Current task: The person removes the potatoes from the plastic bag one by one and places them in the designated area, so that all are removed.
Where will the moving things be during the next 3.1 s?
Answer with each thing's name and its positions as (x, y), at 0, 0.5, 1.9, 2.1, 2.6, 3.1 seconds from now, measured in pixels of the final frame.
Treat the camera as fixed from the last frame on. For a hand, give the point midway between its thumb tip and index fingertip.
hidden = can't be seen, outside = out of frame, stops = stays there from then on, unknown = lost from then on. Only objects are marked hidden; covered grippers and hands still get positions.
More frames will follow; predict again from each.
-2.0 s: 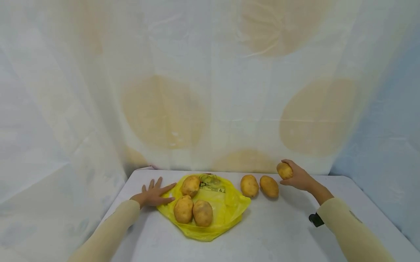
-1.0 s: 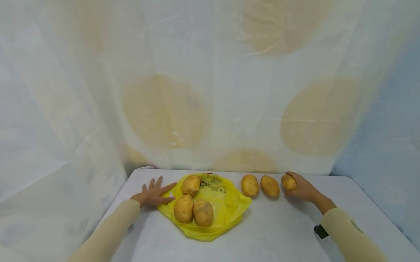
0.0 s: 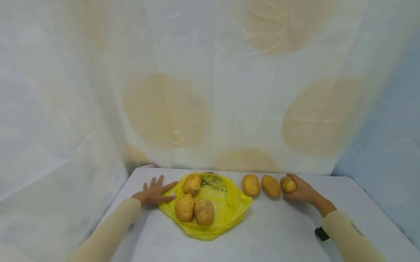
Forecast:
right hand: (285, 186) (288, 182) (270, 177) (263, 178) (242, 179) (225, 186)

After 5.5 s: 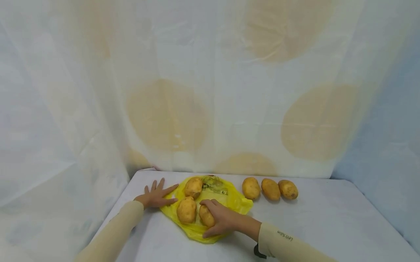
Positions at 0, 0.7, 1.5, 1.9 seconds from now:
potato with a grayish patch: (207, 215) (207, 217) (208, 215) (219, 202)
left hand: (178, 193) (177, 193) (174, 195) (169, 195)
right hand: (201, 219) (201, 221) (201, 215) (211, 203)

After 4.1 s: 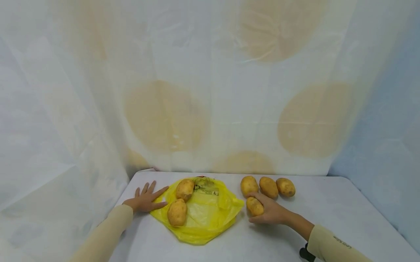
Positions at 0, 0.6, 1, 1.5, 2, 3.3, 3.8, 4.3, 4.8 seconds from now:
right hand: (248, 207) (249, 207) (248, 208) (250, 209) (248, 208) (252, 206) (251, 207) (256, 202) (274, 191)

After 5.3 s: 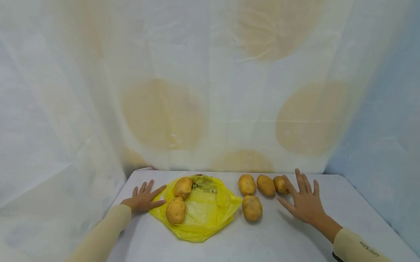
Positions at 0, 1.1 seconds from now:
right hand: (282, 188) (265, 180)

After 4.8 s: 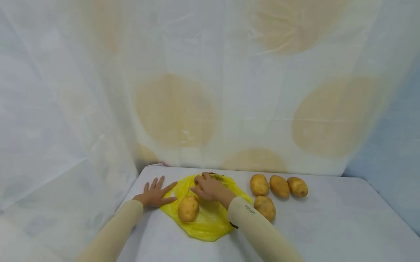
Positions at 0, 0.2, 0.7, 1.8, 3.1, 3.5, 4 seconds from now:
yellow oval potato: (199, 188) (202, 188) (205, 192) (208, 195) (214, 192) (217, 190) (219, 192)
right hand: (194, 187) (197, 187) (202, 195) (206, 198) (210, 194) (213, 192) (215, 194)

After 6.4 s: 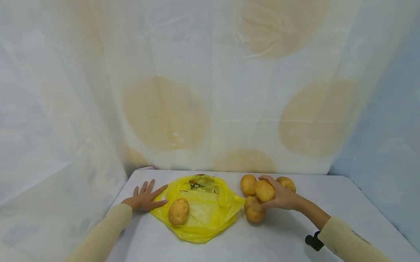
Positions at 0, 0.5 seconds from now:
yellow oval potato: (264, 191) (273, 196)
right hand: (260, 192) (268, 196)

